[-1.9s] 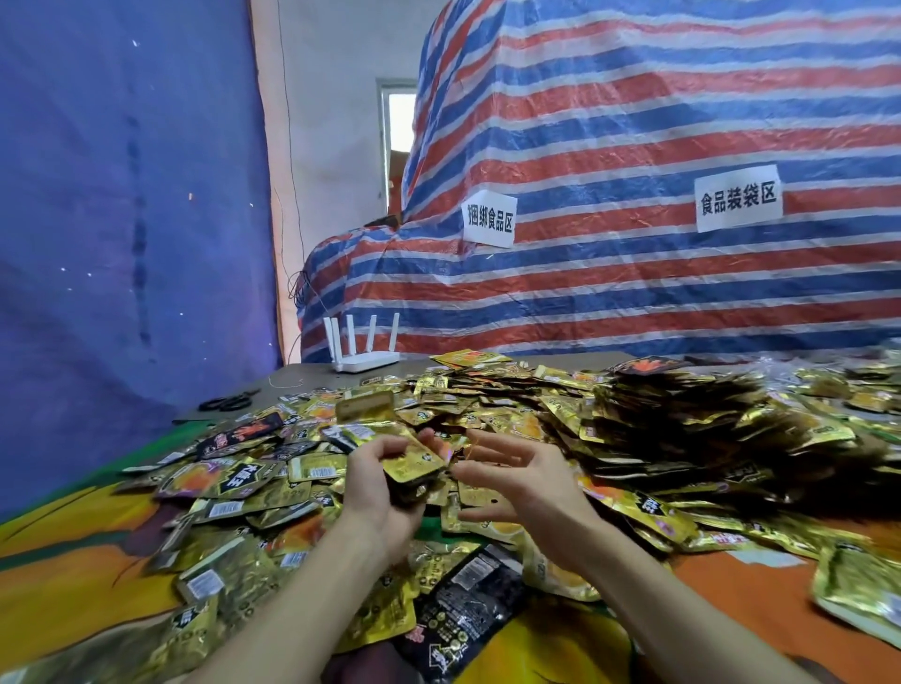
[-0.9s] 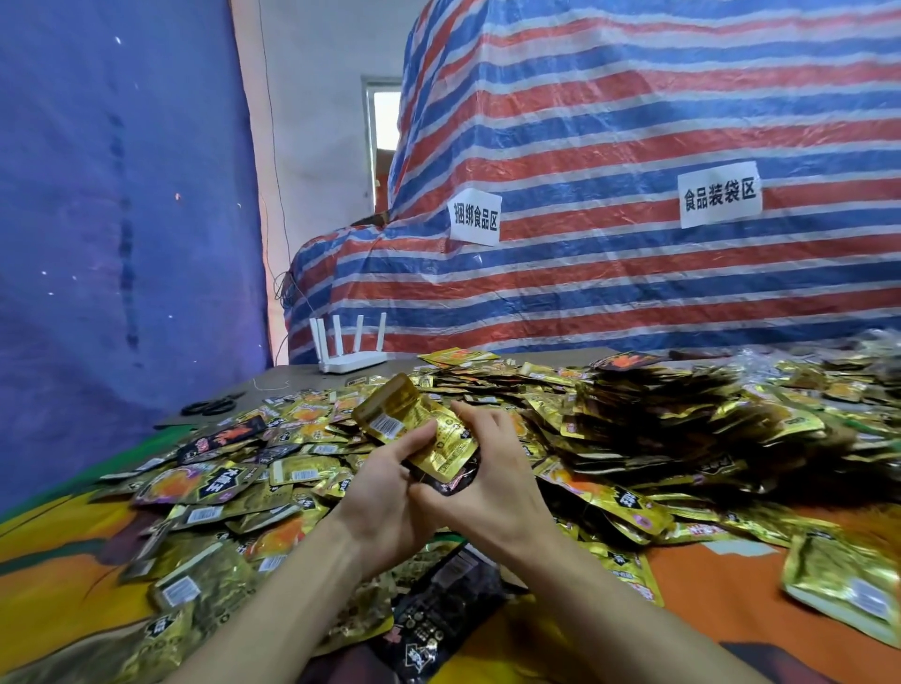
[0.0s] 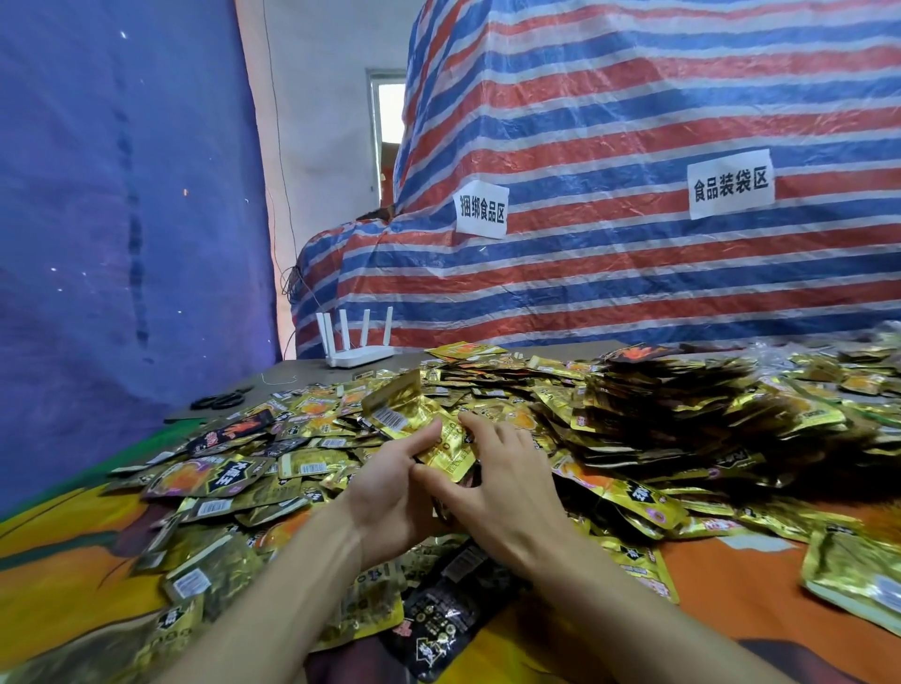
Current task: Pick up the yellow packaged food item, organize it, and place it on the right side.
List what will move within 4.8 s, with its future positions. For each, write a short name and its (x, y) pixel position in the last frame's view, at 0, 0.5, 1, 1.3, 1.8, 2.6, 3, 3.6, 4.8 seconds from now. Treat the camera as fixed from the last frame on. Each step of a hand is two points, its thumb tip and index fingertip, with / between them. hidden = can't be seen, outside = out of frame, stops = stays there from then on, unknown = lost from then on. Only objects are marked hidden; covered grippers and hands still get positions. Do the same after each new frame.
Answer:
bundle of gold snack packets: (425, 427) (442, 431) (612, 328) (628, 351) (615, 304) (617, 341) (704, 379) stops
left hand: (445, 418)/(487, 437) (468, 427)/(498, 445) (396, 424)/(399, 424) (386, 435)/(392, 437) (390, 438)/(396, 445) (410, 476)/(401, 456) (414, 489)/(373, 447) (392, 490)/(398, 447) (382, 452)/(356, 436)
right hand: (415, 462)/(455, 405) (426, 490)/(452, 422) (602, 360)/(627, 328) (628, 386)/(647, 359) (614, 337)/(635, 315) (599, 363)/(628, 351) (527, 359)/(538, 333) (451, 491)/(466, 473) (468, 491)/(474, 497)

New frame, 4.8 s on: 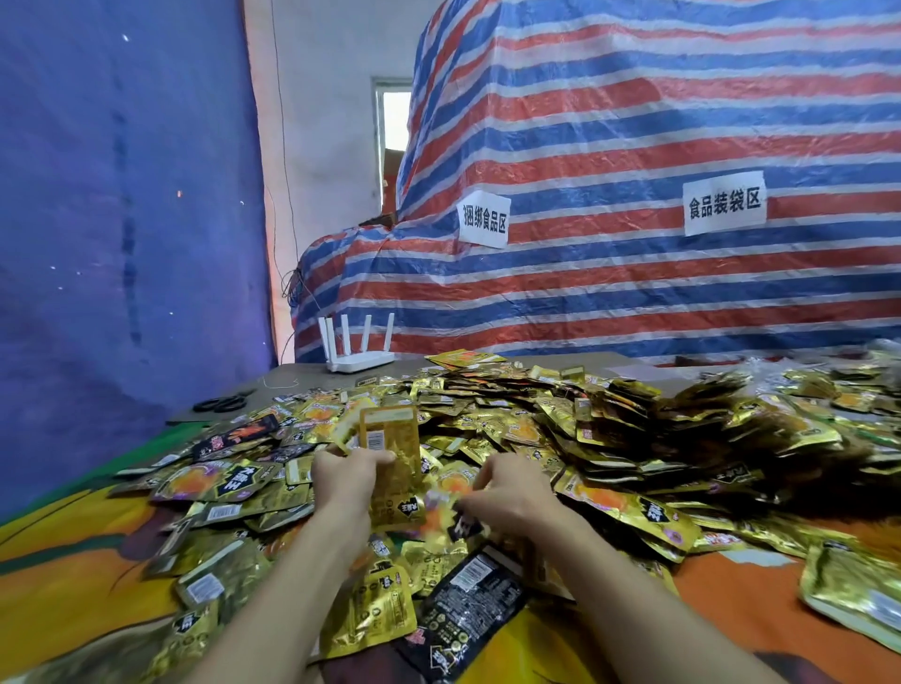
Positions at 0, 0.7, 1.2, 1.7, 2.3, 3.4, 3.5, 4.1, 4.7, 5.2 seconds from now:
bundle of gold snack packets: (393, 465) (393, 443) (426, 443) (437, 424) (435, 430) (471, 451) (469, 447) (442, 452) (435, 462) (430, 465)
thin yellow rubber band: hidden hidden hidden hidden hidden hidden hidden hidden (476, 477) (494, 473)
left hand: (391, 460)/(365, 444) (377, 428)/(383, 422) (409, 430)/(403, 413) (451, 469)/(428, 419) (455, 479)/(451, 441) (486, 501)/(494, 471) (483, 498)/(491, 473) (473, 492)/(480, 454) (463, 493)/(481, 455) (455, 486)/(480, 446)
right hand: (474, 500)/(480, 506) (486, 429)/(482, 424) (450, 447)/(437, 420) (466, 410)/(438, 420) (456, 423)/(442, 428) outside/(893, 534) outside (826, 426)/(835, 442) (487, 454)/(482, 469) (526, 458)/(529, 463)

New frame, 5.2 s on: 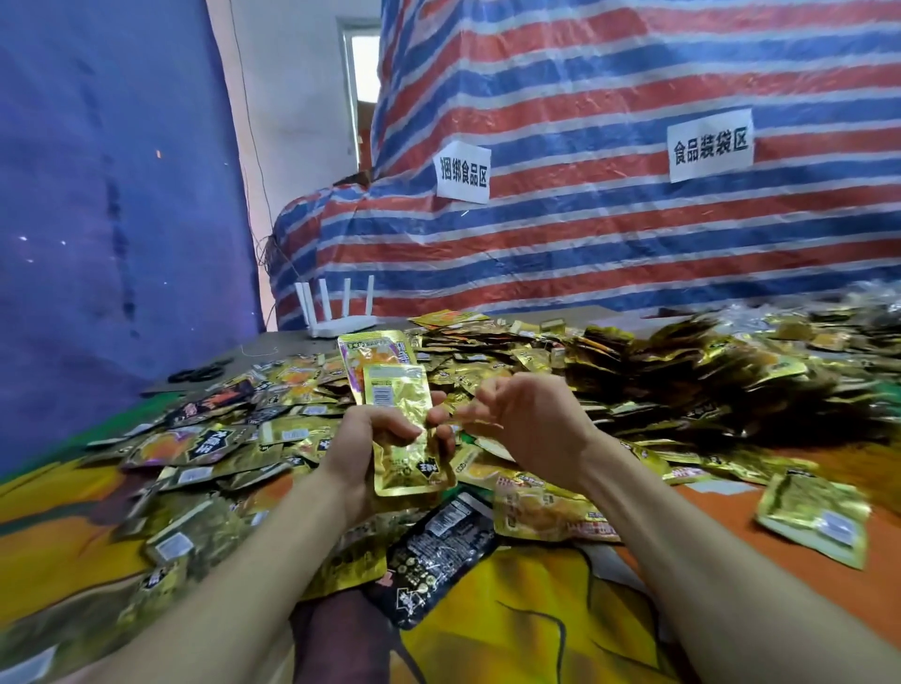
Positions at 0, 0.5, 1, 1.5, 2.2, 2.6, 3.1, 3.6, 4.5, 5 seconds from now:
bundle of gold snack packets: (397, 416) (367, 408) (377, 387) (391, 391) (401, 401) (441, 386) (610, 298) (633, 336) hidden hidden
thin yellow rubber band: (462, 420) (432, 424) hidden hidden hidden hidden hidden hidden hidden hidden
left hand: (422, 435)/(449, 396) (404, 420)/(416, 393) (419, 391)/(433, 378) (424, 391)/(447, 379) (439, 386)/(459, 402) (443, 373)/(467, 408) (438, 389)/(448, 396) (405, 402)/(414, 398) (354, 451)/(317, 438) (339, 457)/(329, 435)
right hand: (493, 403)/(494, 407) (461, 422)/(451, 379) (391, 449)/(414, 385) (396, 454)/(424, 382) (405, 481)/(432, 397) (432, 438)/(458, 375) (592, 308)/(634, 274) (584, 323)/(623, 304) (389, 441)/(358, 410) (384, 444)/(384, 422)

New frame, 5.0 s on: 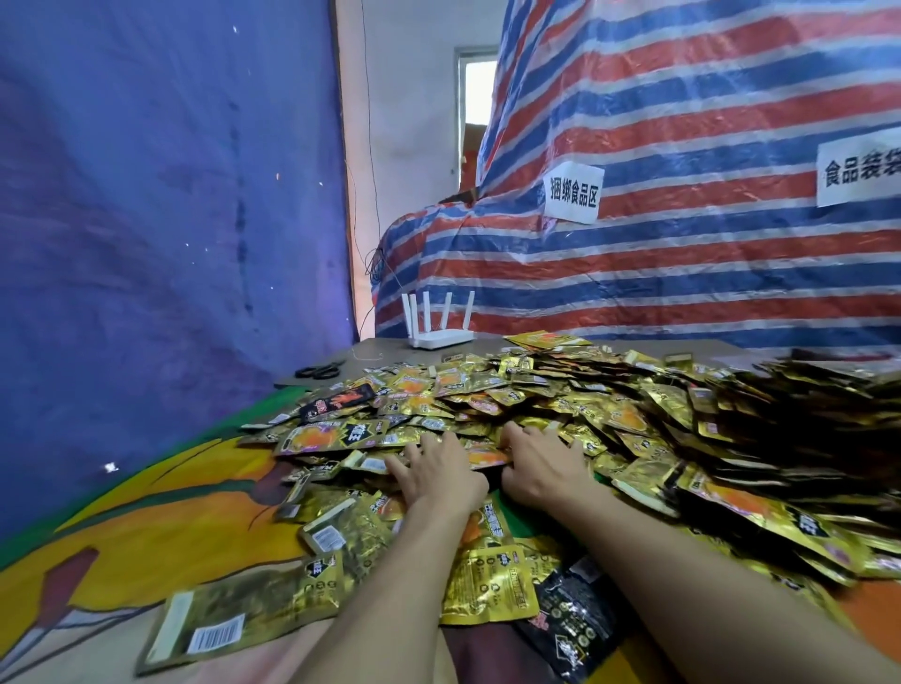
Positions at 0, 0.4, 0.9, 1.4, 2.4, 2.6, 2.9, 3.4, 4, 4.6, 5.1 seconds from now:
bundle of gold snack packets: (486, 454) (511, 438) (565, 416) (557, 415) (564, 445) (568, 445) (558, 439) (575, 462) (599, 467) (576, 465) (582, 459)
left hand: (463, 474)/(452, 450) (486, 419)/(478, 402) (525, 429)/(526, 414) (481, 376)/(476, 358) (551, 436)/(534, 404) (572, 436)/(563, 409) (572, 431)/(536, 374) (605, 485)/(603, 467) (625, 506)/(648, 455) (590, 505)/(588, 451) (591, 503)/(603, 454)
right hand: (506, 467)/(504, 444) (547, 434)/(531, 426) (575, 412)/(573, 412) (620, 400)/(631, 395) (642, 424)/(623, 408) (600, 435)/(579, 422) (587, 400)/(548, 412) (599, 406)/(552, 429) outside outside outside

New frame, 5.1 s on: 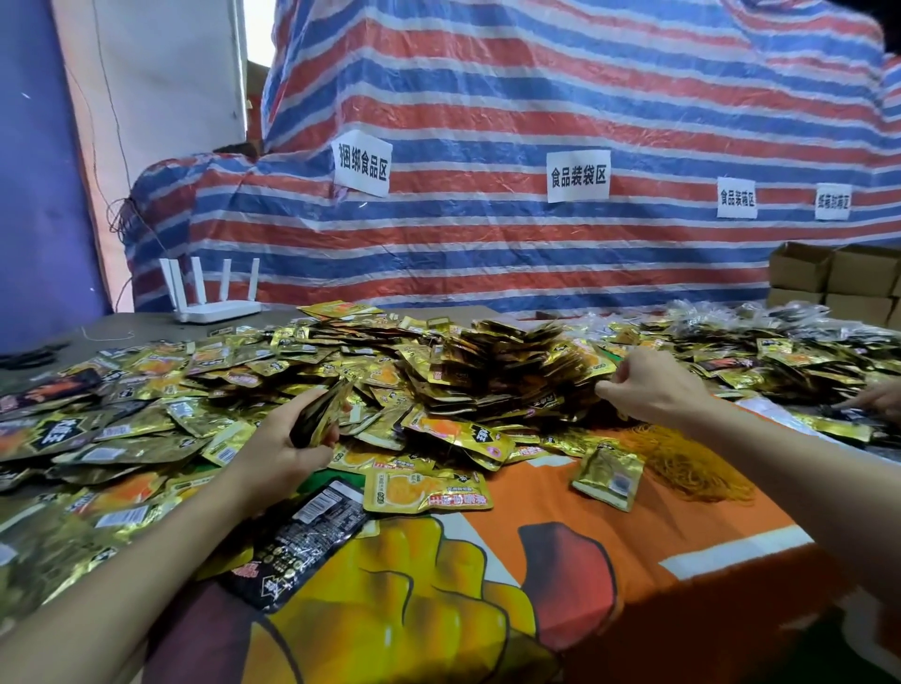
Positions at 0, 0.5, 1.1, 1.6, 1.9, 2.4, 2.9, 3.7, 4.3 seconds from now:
bundle of gold snack packets: (321, 416) (282, 417) (266, 424) (276, 425) (277, 427) (255, 421) (243, 419) (249, 400) (233, 398)
thin yellow rubber band: hidden (422, 412) (343, 423) (338, 422) (328, 423) (334, 426) (353, 408) (309, 403) (305, 395)
left hand: (328, 452)/(341, 409) (331, 441)/(355, 408) (310, 446)/(309, 423) (316, 436)/(331, 422) (317, 438)/(333, 428) (305, 422)/(331, 401) (305, 413)/(329, 393) (276, 351)/(293, 379) (285, 345)/(305, 374)
right hand: (602, 390)/(623, 404) (424, 400)/(426, 419) (337, 408)/(337, 402) (341, 409)/(345, 399) (333, 412)/(332, 404) (342, 412)/(338, 425) (354, 387)/(345, 342) (275, 428)/(302, 363) (277, 427)/(302, 353)

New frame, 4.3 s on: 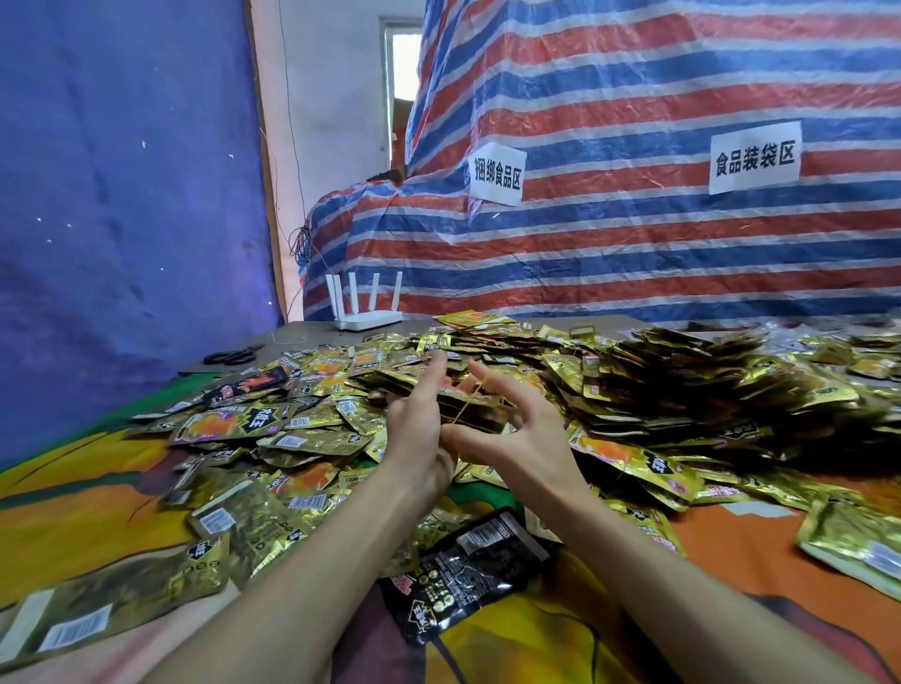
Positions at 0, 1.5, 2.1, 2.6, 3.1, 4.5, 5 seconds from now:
bundle of gold snack packets: (450, 402) (593, 384) (583, 401) stops
bundle of gold snack packets: hidden hidden hidden (405, 445) (410, 431) (420, 400) (426, 413)
left hand: (448, 350)/(463, 380) (422, 367)/(427, 381) (396, 450)/(371, 427) (356, 458)/(340, 427) (369, 428)/(334, 394) (373, 362)/(353, 358) (403, 368)/(394, 365)
right hand: (444, 433)/(464, 359) (591, 410)/(604, 400) (553, 398)/(550, 364) (408, 464)/(451, 435) (430, 456)/(446, 431) (474, 391)/(497, 382) (444, 424)/(458, 393)

